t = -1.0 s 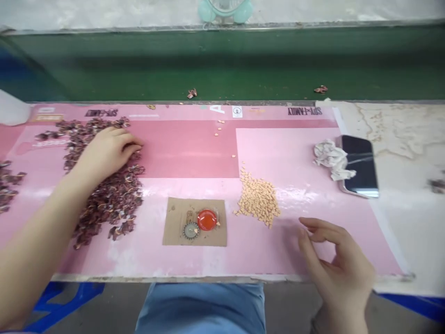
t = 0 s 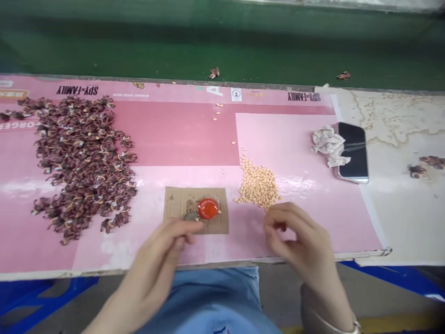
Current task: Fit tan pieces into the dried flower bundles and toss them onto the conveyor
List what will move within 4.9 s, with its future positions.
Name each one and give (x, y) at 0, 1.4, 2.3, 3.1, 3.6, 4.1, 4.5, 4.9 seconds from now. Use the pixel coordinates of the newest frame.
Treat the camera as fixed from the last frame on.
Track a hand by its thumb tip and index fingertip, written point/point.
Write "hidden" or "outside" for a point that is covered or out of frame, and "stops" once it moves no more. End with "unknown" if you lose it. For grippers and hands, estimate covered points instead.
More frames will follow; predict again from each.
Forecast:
dark purple flower bundle: hidden hidden (191, 249) (190, 156) (190, 82) stops
dark purple flower bundle: hidden hidden hidden hidden hidden hidden (168, 223) (187, 256)
left hand: (175, 238)/(203, 233) (147, 233)/(159, 225) (180, 239)/(180, 241) unknown
right hand: (266, 219)/(262, 228) (225, 211)/(218, 219) (201, 257)/(186, 257) (304, 225)/(299, 215) (290, 207)/(283, 202) (286, 202)/(281, 202) (267, 219)/(266, 230) (209, 253)/(206, 263)

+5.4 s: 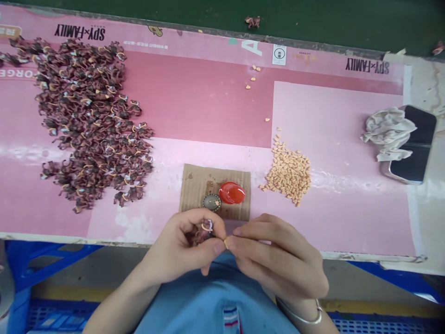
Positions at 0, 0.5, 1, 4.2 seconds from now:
dark purple flower bundle: (202, 232) (203, 233) (195, 216) (324, 37)
small tan piece: (225, 242) (230, 233) (246, 196) hidden
left hand: (232, 242)/(220, 247) (222, 233)/(223, 234) (189, 215)/(199, 193) (181, 214)/(193, 215)
right hand: (236, 239)/(229, 245) (242, 222)/(237, 235) (255, 199)/(246, 204) (304, 203)/(322, 216)

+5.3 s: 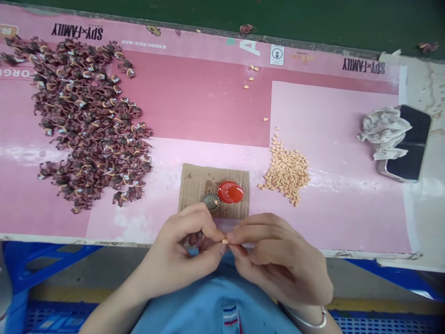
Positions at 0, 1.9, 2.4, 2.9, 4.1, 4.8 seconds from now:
dark purple flower bundle: (198, 241) (224, 220) outside (235, 14) stops
dark purple flower bundle: hidden hidden hidden hidden (151, 201) (202, 221)
small tan piece: (225, 241) (224, 215) hidden hidden hidden hidden
left hand: (220, 240)/(214, 254) (209, 206)/(218, 205) outside (134, 47)/(127, 61) (159, 206)/(160, 187) (204, 221)/(214, 217)

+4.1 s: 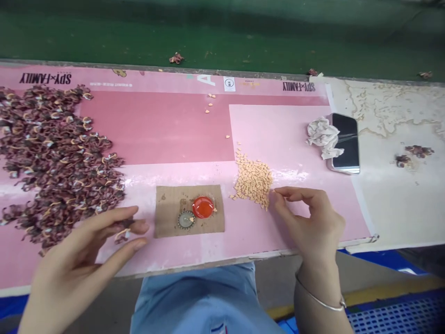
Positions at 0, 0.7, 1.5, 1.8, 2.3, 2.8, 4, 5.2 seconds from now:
dark purple flower bundle: (125, 230) (199, 238) (212, 249) (208, 230) (118, 57) (306, 60) stops
small tan piece: hidden (214, 211) (194, 252) hidden hidden hidden hidden hidden
left hand: (134, 233)/(132, 215) (179, 242)/(184, 236) (181, 250)/(180, 245) (182, 239)/(184, 231) (122, 50)/(122, 53) (95, 82)/(97, 83) (94, 177)/(107, 171) (199, 242)/(207, 253)
right hand: (275, 193)/(287, 202) (224, 219)/(219, 232) (198, 252)/(197, 272) (215, 248)/(208, 270) (307, 209)/(314, 215) unknown

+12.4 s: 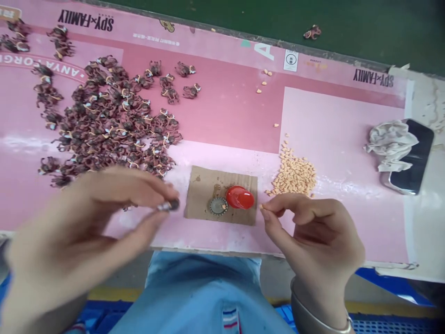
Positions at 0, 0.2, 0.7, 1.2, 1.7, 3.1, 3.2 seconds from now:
dark purple flower bundle: hidden (198, 226) (227, 237) (236, 220) (210, 17) (278, 11) (278, 11)
small tan piece: (261, 207) (254, 231) (235, 235) (241, 219) hidden hidden hidden
right hand: (264, 213)/(293, 233) (255, 231)/(297, 259) (240, 235)/(278, 260) (280, 236)/(303, 266) (337, 216)/(356, 235) (321, 200)/(312, 199) (321, 202)/(313, 202)

